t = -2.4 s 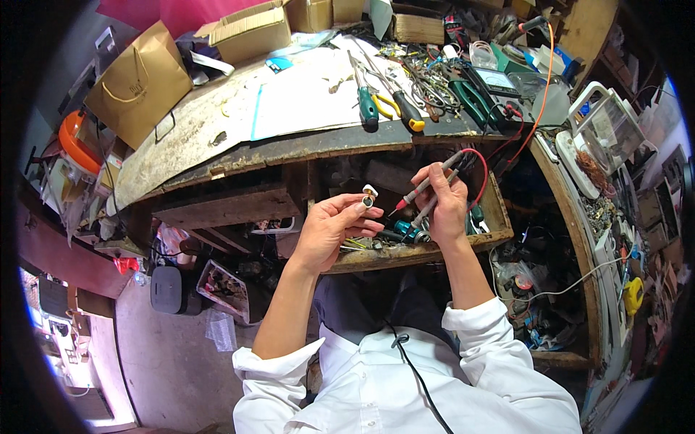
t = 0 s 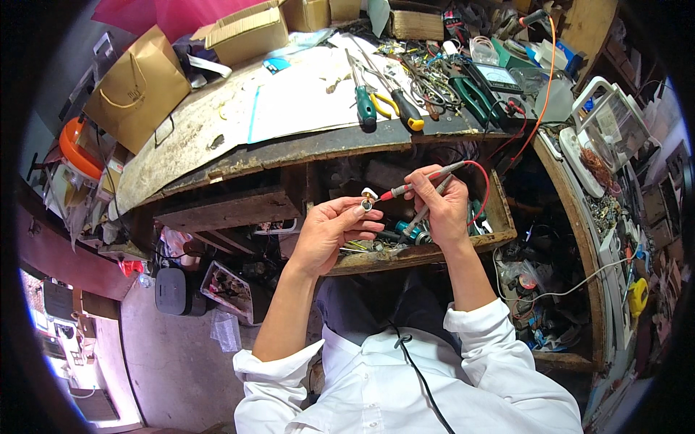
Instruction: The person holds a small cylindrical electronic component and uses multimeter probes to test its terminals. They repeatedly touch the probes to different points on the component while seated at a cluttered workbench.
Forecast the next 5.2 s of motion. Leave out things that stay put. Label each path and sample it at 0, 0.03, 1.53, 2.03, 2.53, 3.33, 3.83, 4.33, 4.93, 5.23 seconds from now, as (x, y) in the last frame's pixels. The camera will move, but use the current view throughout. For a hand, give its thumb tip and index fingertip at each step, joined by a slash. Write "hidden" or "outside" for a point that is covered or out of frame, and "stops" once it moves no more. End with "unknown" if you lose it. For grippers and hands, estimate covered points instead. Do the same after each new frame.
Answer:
small white opened earbud component: (367, 200) (367, 200) (373, 204) (371, 203) (373, 206) stops
pair of gray multimeter probes with red and black leads: (427, 189) (427, 189) (405, 195) (408, 194) (405, 198) (404, 199) (409, 193) (409, 193) (406, 199) (406, 199)
right hand: (415, 177)/(410, 180) (415, 177)/(410, 180) (381, 208)/(377, 193) (384, 205)/(383, 199) (383, 210)/(382, 206) (380, 217)/(380, 200) (386, 206)/(386, 196) (386, 206)/(387, 197) (384, 213)/(384, 201) (382, 211)/(385, 204)

